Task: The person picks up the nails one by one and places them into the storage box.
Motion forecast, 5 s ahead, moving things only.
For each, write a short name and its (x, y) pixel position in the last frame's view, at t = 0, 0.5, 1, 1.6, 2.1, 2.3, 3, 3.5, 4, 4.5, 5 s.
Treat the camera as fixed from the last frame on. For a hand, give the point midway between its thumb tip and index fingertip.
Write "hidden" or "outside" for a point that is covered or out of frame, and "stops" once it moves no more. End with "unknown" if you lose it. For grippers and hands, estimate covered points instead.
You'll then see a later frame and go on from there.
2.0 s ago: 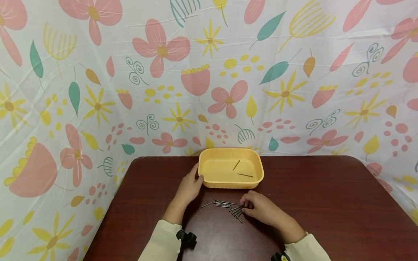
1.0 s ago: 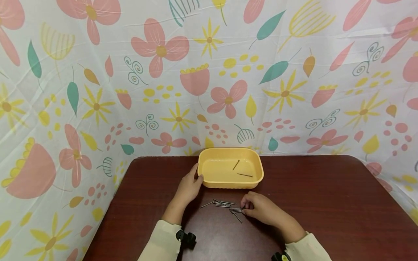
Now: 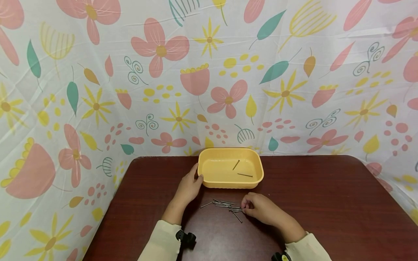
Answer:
thin metal nail: (236, 207) (236, 206) (237, 203) (237, 198) (238, 194) (238, 190) (239, 174) (241, 167) (242, 163) (241, 173) (241, 173)
right hand: (251, 210) (250, 209) (250, 208) (250, 205) (250, 201) (250, 197) (249, 180) (251, 173) (252, 169) (250, 163) (250, 164)

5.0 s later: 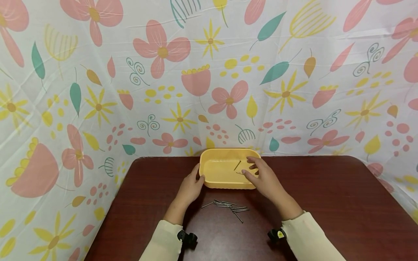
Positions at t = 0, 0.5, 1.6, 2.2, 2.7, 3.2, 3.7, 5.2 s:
right hand: (251, 164) (251, 168) (249, 186) (248, 204) (249, 207) stops

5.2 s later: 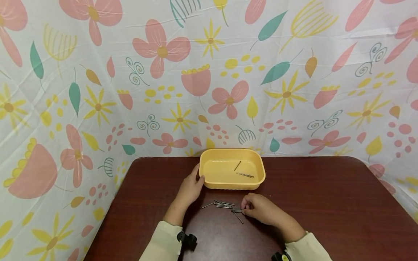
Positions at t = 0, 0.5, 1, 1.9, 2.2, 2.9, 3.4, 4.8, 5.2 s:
thin metal nail: hidden (237, 210) (237, 209) (237, 205) (237, 202) (238, 190) (242, 176) (242, 161) (235, 172)

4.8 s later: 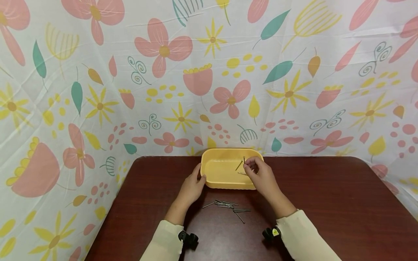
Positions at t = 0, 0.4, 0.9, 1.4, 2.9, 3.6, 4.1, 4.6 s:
thin metal nail: (244, 161) (236, 171) stops
right hand: (251, 165) (250, 160) (251, 158) (251, 162) (247, 195) (249, 205) (250, 208) (251, 209)

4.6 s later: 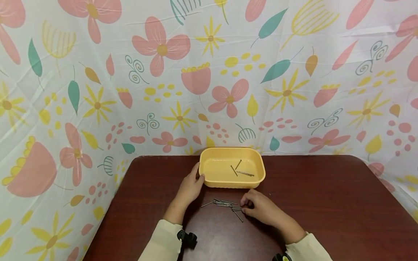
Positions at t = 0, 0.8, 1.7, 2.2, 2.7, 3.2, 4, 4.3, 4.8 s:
thin metal nail: (237, 208) (237, 208) (237, 209) (237, 208) (237, 208) (237, 204) (236, 199) (237, 197) (240, 190)
right hand: (249, 208) (249, 209) (249, 209) (249, 209) (249, 208) (249, 207) (246, 205) (246, 203) (246, 195)

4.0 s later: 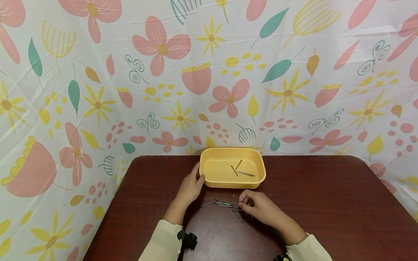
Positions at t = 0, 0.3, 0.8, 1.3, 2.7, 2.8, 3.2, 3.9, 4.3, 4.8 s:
thin metal nail: (236, 199) (237, 197) (240, 191) (240, 183) (242, 160) (242, 159) (242, 158) (243, 179) stops
right hand: (247, 205) (246, 203) (247, 196) (247, 188) (249, 164) (249, 163) (249, 162) (249, 157) (249, 157) (250, 160)

